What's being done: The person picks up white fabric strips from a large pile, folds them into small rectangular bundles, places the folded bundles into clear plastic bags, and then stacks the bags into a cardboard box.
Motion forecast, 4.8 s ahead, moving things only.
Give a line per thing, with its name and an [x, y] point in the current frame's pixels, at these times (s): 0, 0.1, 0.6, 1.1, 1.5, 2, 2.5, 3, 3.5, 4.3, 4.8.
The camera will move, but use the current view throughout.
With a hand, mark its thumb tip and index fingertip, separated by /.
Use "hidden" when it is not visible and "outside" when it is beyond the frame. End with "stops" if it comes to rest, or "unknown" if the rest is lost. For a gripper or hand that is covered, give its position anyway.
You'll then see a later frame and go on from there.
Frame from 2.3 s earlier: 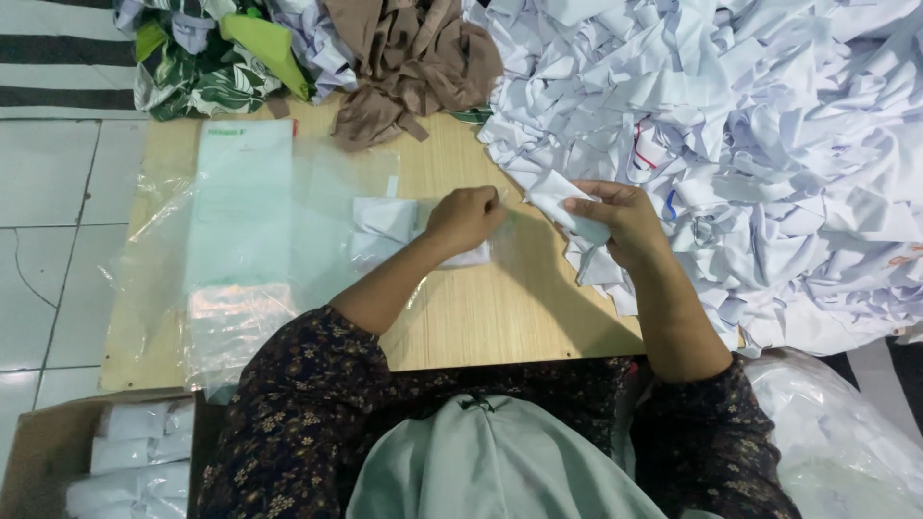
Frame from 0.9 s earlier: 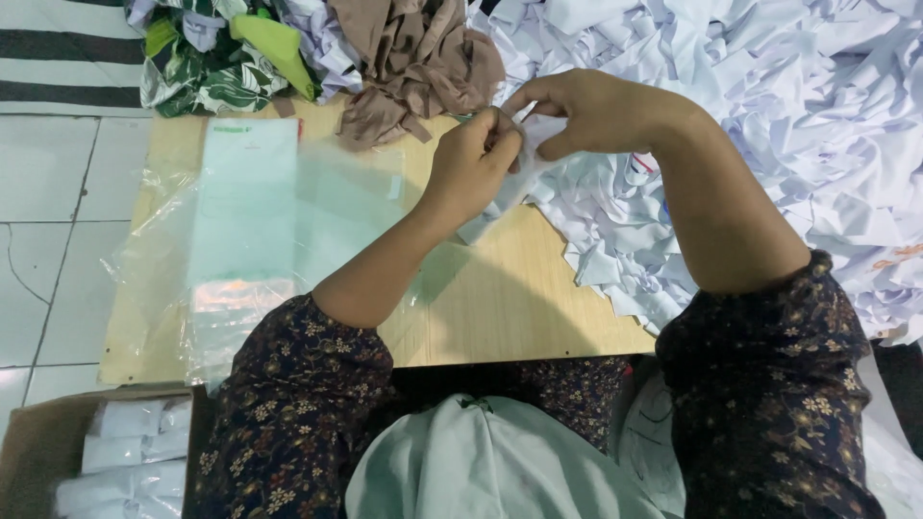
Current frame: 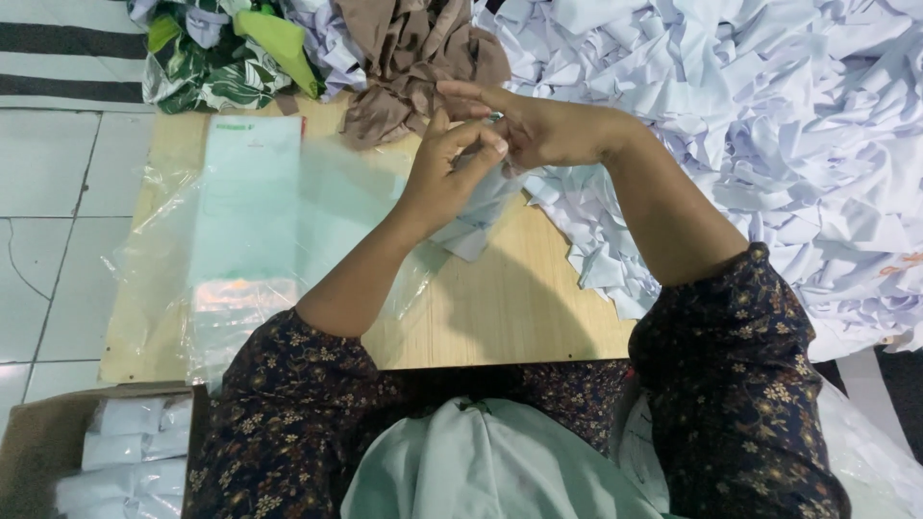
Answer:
clear plastic bag of folded white fabric: [476, 206] [475, 206] [465, 205] [444, 206] [446, 206] [455, 208] [453, 216] [462, 210] [464, 216] [454, 216] [462, 234]
left hand: [502, 148]/[502, 156] [495, 146]/[496, 153] [476, 183]/[454, 123] [450, 175]/[461, 136] [452, 188]/[432, 176] [461, 225]/[447, 184] [453, 212]/[440, 197] [447, 202]/[426, 193] [460, 200]/[454, 183] [455, 276]/[455, 279] [459, 315]/[452, 311]
right hand: [504, 173]/[437, 89] [487, 170]/[435, 81] [485, 132]/[470, 50] [490, 201]/[471, 159] [488, 177]/[483, 174] [480, 173]/[476, 176] [477, 199]/[480, 146] [471, 208]/[473, 185] [477, 199]/[479, 185] [504, 253]/[495, 249] [500, 304]/[492, 300]

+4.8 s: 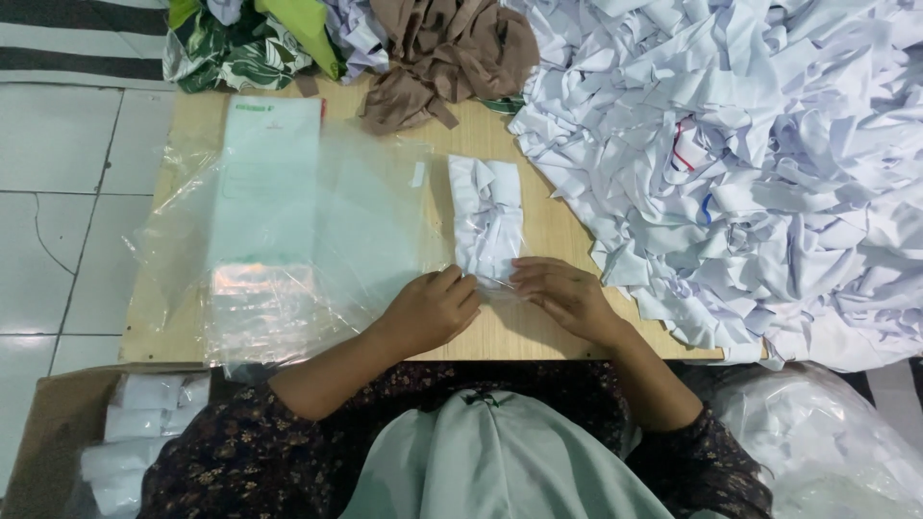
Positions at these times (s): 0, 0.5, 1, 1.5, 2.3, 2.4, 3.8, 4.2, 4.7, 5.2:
clear plastic bag of folded white fabric: [486, 222] [487, 229] [482, 245] [479, 257] [493, 344] [485, 366] outside outside outside outside
left hand: [479, 305]/[472, 300] [472, 314]/[489, 304] [484, 317]/[472, 323] [474, 302]/[462, 298] [502, 345]/[491, 317] [493, 355]/[478, 332] outside outside outside [274, 364]/[256, 348]
right hand: [522, 296]/[515, 292] [531, 284]/[517, 286] [519, 301]/[516, 301] [519, 289]/[523, 279] [505, 338]/[510, 318] [498, 354]/[502, 326] outside outside outside [344, 277]/[360, 214]

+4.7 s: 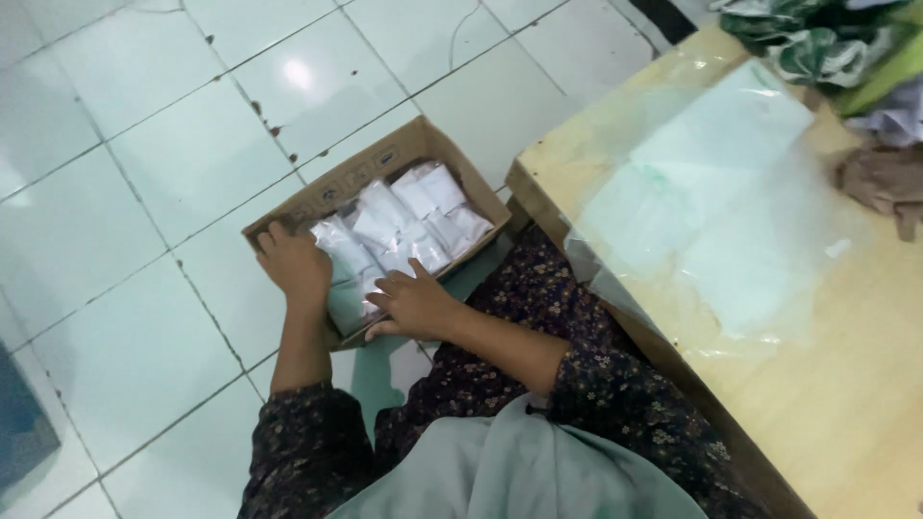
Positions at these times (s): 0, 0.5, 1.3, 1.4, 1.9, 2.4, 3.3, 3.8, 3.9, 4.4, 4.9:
clear plastic bag of folded white fabric: [348, 271] [377, 279] hidden hidden hidden hidden hidden hidden hidden hidden hidden
loose empty clear plastic bags: [743, 238] [743, 238] [673, 175] [684, 172] [715, 163] stops
wide white fabric strip: hidden hidden hidden hidden hidden hidden outside outside outside [866, 314] [770, 335]
left hand: [313, 246]/[303, 242] [615, 276]/[633, 256] [660, 120]/[628, 108] [670, 113]/[636, 114] outside outside outside unknown
right hand: [370, 334]/[371, 296] [732, 274]/[797, 246] [749, 177]/[779, 185] [770, 182]/[787, 180] outside outside outside outside outside outside [863, 403]/[887, 384]

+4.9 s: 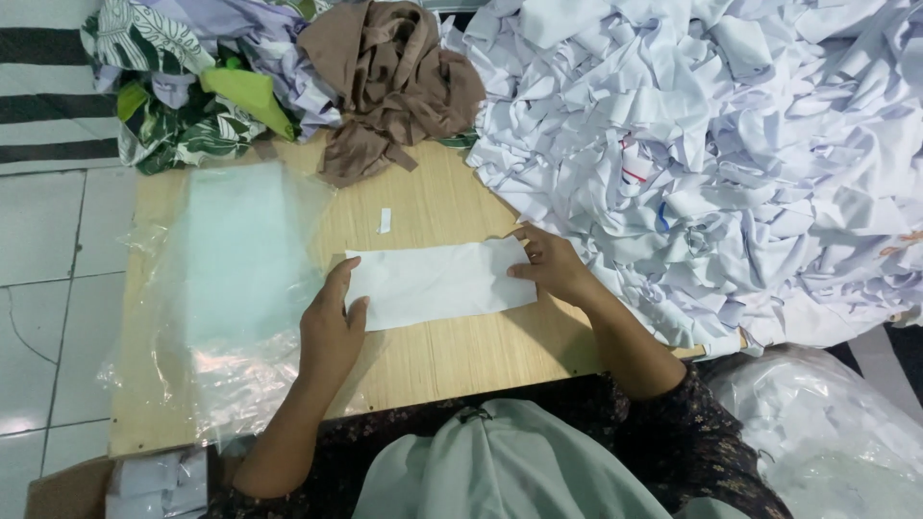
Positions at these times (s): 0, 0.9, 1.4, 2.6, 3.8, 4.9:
long narrow white fabric strip with red mark: hidden hidden [666, 107] [553, 186] [420, 297] [429, 288]
left hand: [362, 301]/[356, 261] [540, 211]/[547, 185] [626, 124]/[629, 94] [440, 205]/[433, 215] [306, 290]/[287, 304] [312, 280]/[302, 274]
right hand: [510, 273]/[509, 242] [668, 113]/[672, 104] [678, 87]/[691, 94] [684, 139]/[688, 131] [540, 294]/[538, 294] [558, 300]/[558, 281]

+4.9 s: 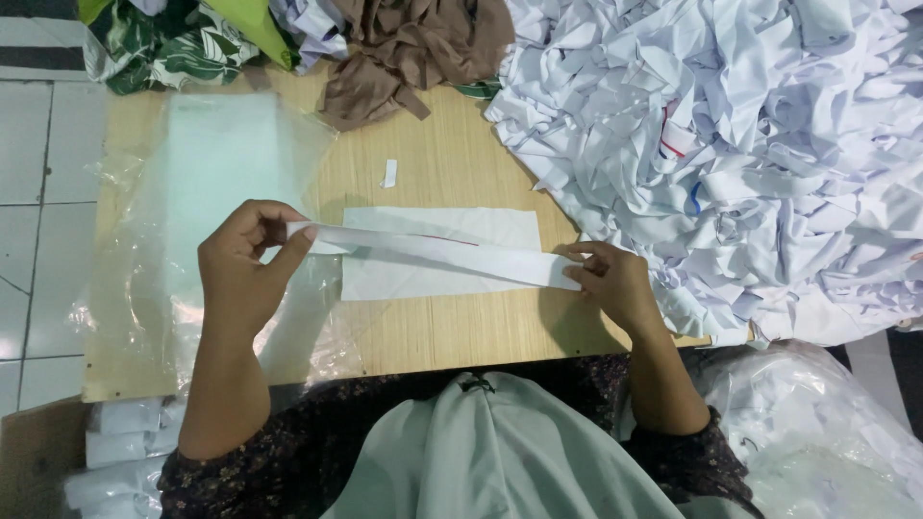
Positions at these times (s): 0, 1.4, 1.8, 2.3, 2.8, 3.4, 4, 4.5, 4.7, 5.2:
long narrow white fabric strip with red mark: [436, 252] [383, 236] [364, 245] [427, 245] [451, 245] [445, 244] [450, 242] [422, 247] [419, 248] hidden
left hand: [308, 234]/[297, 227] [219, 239]/[178, 227] [205, 224]/[157, 198] [483, 238]/[482, 213] [401, 222]/[398, 195] [379, 235]/[372, 219] [368, 222]/[363, 212] [370, 244]/[365, 215] [378, 241]/[376, 212] [462, 238]/[470, 213]
right hand: [568, 275]/[570, 256] [550, 237]/[558, 226] [519, 236]/[531, 224] [485, 277]/[484, 236] [529, 233]/[526, 213] [520, 221]/[523, 211] [529, 224]/[540, 222] [456, 233]/[465, 226] [439, 233]/[442, 227] [489, 212]/[487, 215]

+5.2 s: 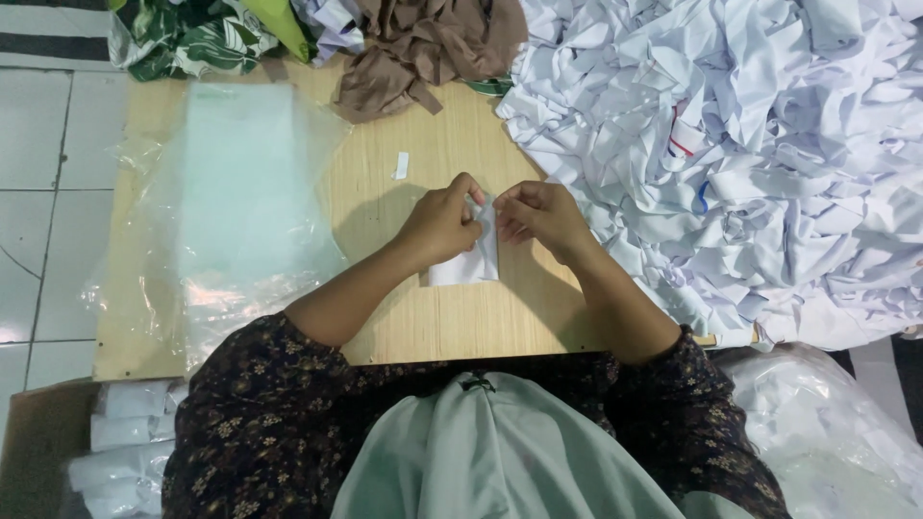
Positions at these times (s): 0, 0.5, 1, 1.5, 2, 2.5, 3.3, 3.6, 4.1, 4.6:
wide white fabric strip: [464, 245] [469, 248] [465, 240] [466, 240] [466, 233] [467, 227] [466, 224] [468, 224] [468, 222] [469, 214]
left hand: [471, 232]/[479, 208] [480, 229]/[489, 203] [454, 290]/[462, 268] [453, 298]/[470, 276] [455, 276]/[462, 268] [461, 255]/[462, 246] [438, 234]/[439, 215] [440, 234]/[441, 220] [447, 254]/[446, 240] [447, 228]/[444, 221]
right hand: [498, 207]/[496, 210] [492, 250]/[498, 249] [492, 263]/[496, 262] [487, 220]/[496, 219] [479, 248]/[477, 248] [490, 255]/[479, 244] [494, 234]/[494, 231] [496, 232]/[496, 227] [478, 261]/[484, 239] [491, 234]/[487, 223]

